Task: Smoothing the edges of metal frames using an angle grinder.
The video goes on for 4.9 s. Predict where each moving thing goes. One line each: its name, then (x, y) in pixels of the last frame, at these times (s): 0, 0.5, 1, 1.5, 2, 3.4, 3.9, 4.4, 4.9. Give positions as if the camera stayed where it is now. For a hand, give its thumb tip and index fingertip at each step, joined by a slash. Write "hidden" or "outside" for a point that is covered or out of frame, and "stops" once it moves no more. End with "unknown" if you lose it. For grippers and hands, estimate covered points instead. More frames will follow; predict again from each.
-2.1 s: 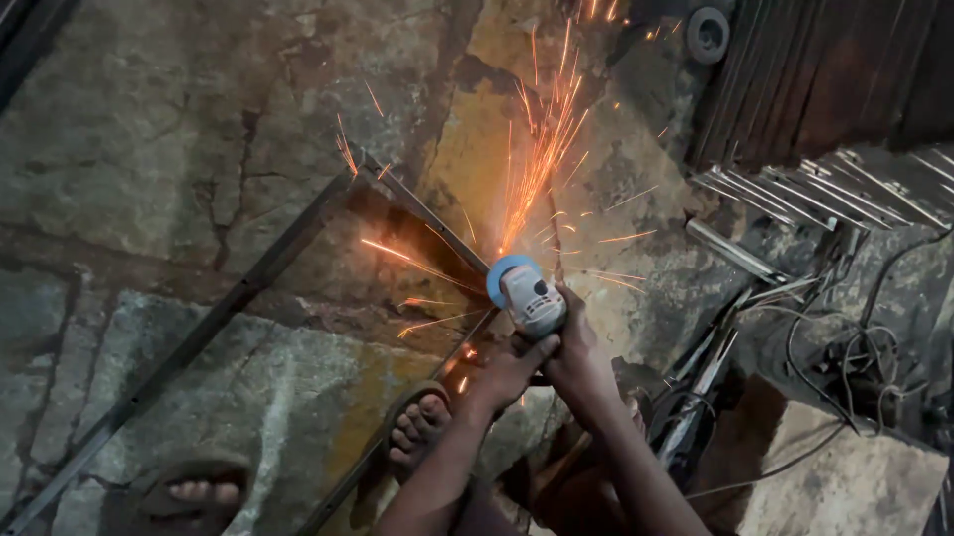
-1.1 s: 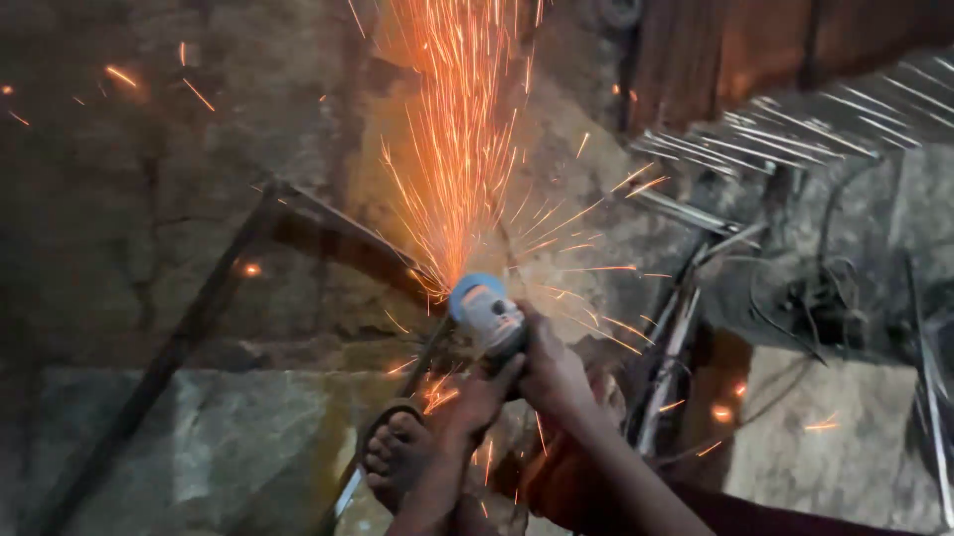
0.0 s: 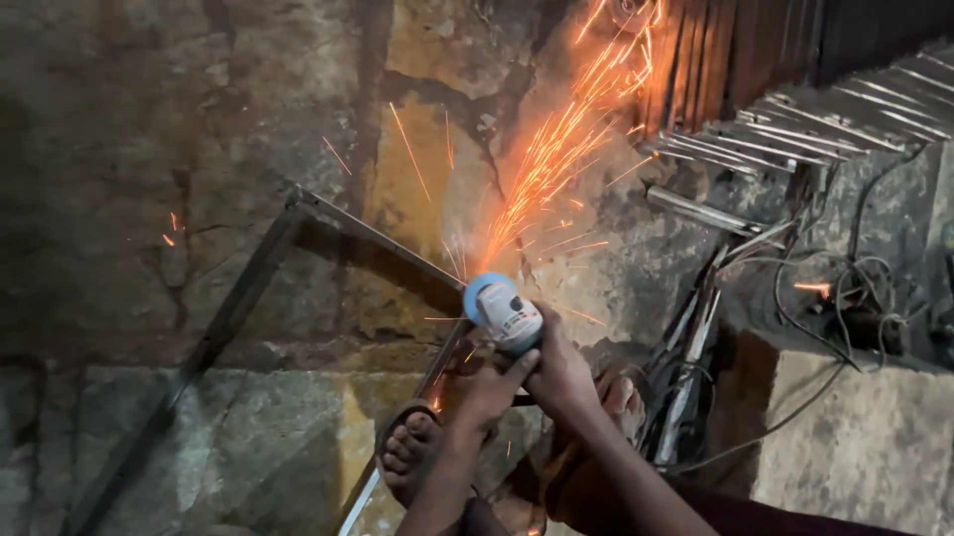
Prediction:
angle grinder with blue disc: (507, 316) (521, 317) (510, 314) (503, 313) (513, 318) (519, 325) (471, 299) (443, 280) (444, 279)
left hand: (532, 358)/(534, 360) (545, 353)/(547, 338) (538, 357)/(543, 356) (532, 350)/(539, 354) (541, 359)/(545, 360) (547, 368)/(553, 364) (506, 333)/(500, 318) (483, 314)/(487, 297) (484, 314)/(491, 304)
right hand: (508, 359)/(540, 302) (523, 355)/(550, 303) (525, 358)/(539, 301) (516, 360)/(534, 299) (519, 359)/(539, 305) (531, 374)/(545, 315) (485, 342)/(499, 283) (452, 336)/(459, 271) (450, 333)/(459, 267)

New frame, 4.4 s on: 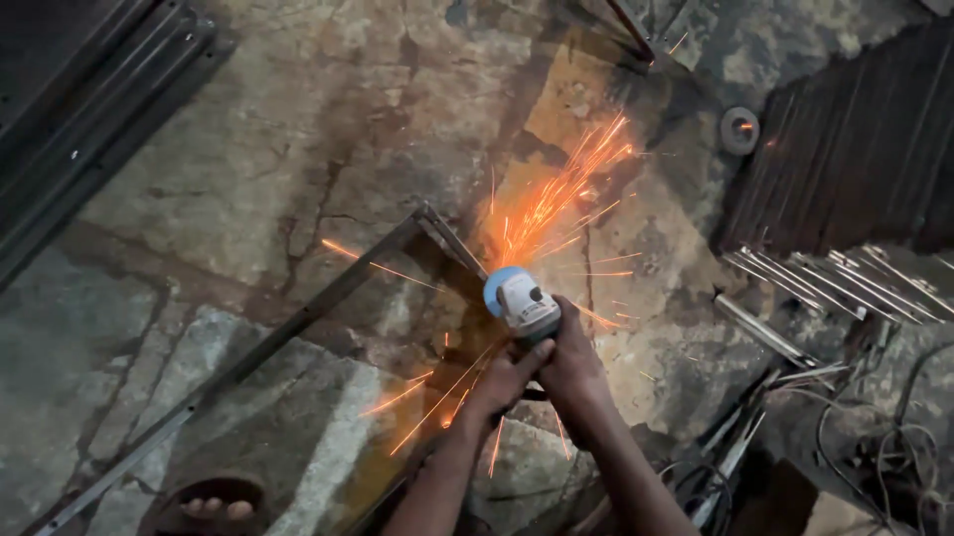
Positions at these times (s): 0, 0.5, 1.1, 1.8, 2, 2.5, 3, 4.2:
angle grinder with blue disc: (525, 305) (524, 305) (564, 343) (577, 371) (572, 361) (562, 357) (570, 363) (558, 353)
left hand: (549, 347)/(549, 335) (547, 348)/(549, 343) (588, 389)/(582, 392) (600, 420)/(595, 408) (597, 410)/(597, 400) (581, 404)/(575, 397) (581, 414)/(572, 408) (574, 396)/(571, 381)
right hand: (531, 353)/(548, 299) (530, 349)/(549, 295) (578, 384)/(597, 335) (581, 410)/(608, 362) (584, 404)/(604, 351) (569, 397)/(592, 352) (567, 402)/(608, 358) (566, 396)/(598, 347)

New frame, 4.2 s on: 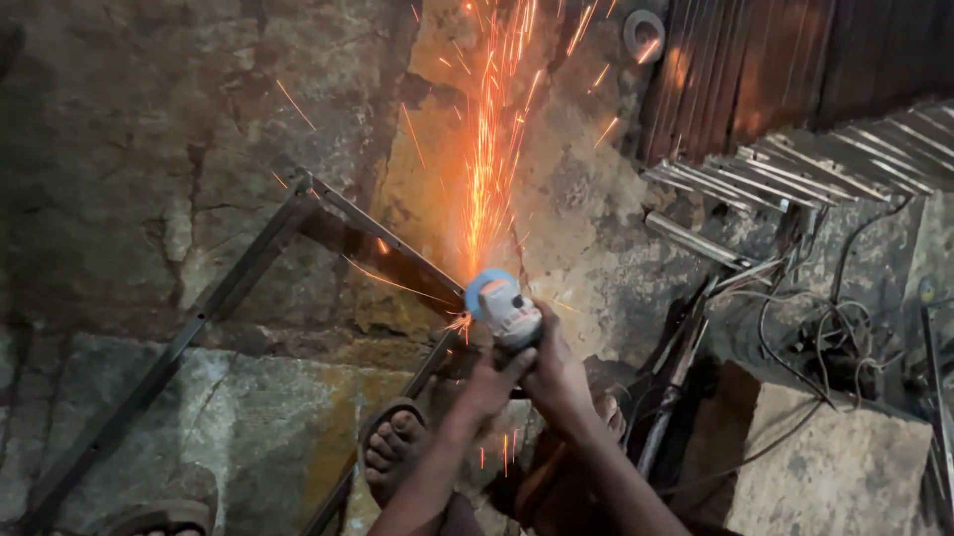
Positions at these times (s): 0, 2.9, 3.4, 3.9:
angle grinder with blue disc: (507, 313) hidden hidden outside
rectangular metal frame: (253, 380) (452, 279) (315, 56) (239, 8)
left hand: (530, 352)/(529, 337) (457, 389)/(442, 379) (253, 119)/(256, 104) (293, 230)/(311, 194)

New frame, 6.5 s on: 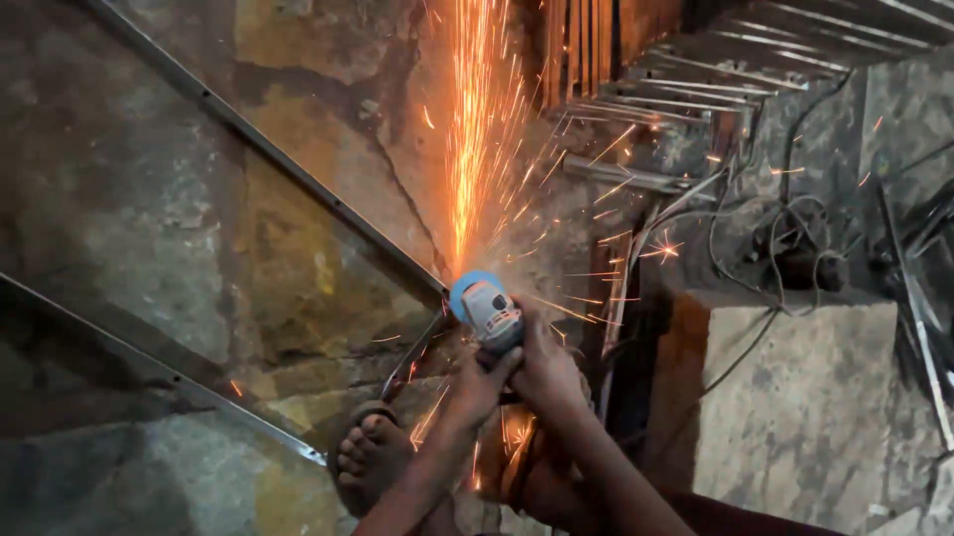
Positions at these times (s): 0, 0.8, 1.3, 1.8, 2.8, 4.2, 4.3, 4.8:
angle grinder with blue disc: (490, 313) (488, 316) (487, 322) (497, 323) (499, 325) stops
left hand: (517, 353)/(518, 350) (515, 355)/(517, 344) (516, 362)/(520, 363) (525, 361)/(529, 368) (530, 361)/(524, 342) (520, 371)/(528, 373) stops
right hand: (499, 358)/(520, 300) (505, 365)/(515, 302) (490, 365)/(516, 305) (491, 362)/(522, 306) (501, 366)/(525, 308) (494, 375)/(518, 319) (498, 375)/(518, 319) (508, 375)/(522, 317)

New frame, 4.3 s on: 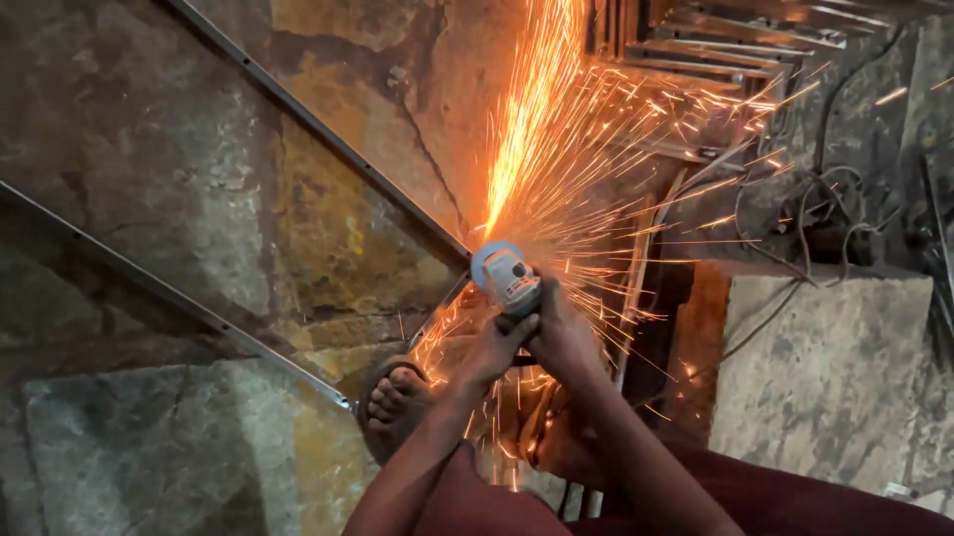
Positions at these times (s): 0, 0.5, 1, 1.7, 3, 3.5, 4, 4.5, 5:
left hand: (536, 318)/(541, 319) (541, 320)/(543, 326) (535, 314)/(541, 315) (546, 313)/(548, 300) (534, 304)/(526, 290) (542, 311)/(541, 296) (547, 318)/(546, 315) (541, 316)/(539, 309) (536, 321)/(537, 319)

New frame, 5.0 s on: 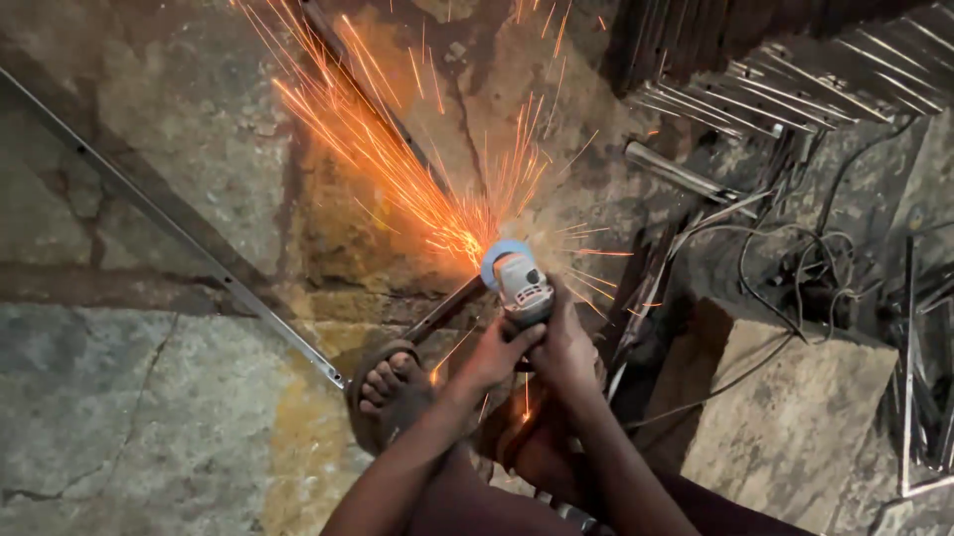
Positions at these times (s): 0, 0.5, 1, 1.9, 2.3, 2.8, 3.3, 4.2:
angle grinder with blue disc: (520, 283) (529, 281) (530, 280) (542, 279) (537, 276) (525, 281) (523, 278) (522, 288)
left hand: (541, 332)/(540, 331) (543, 328)/(543, 325) (545, 329)/(537, 335) (557, 323)/(534, 291) (558, 322)/(550, 305) (549, 329)/(548, 325) (548, 322)/(543, 328) (543, 333)/(539, 343)
right hand: (537, 332)/(559, 276) (537, 330)/(560, 274) (535, 321)/(565, 273) (540, 319)/(571, 272) (538, 318)/(569, 271) (532, 324)/(557, 273) (526, 321)/(556, 270) (517, 331)/(546, 281)

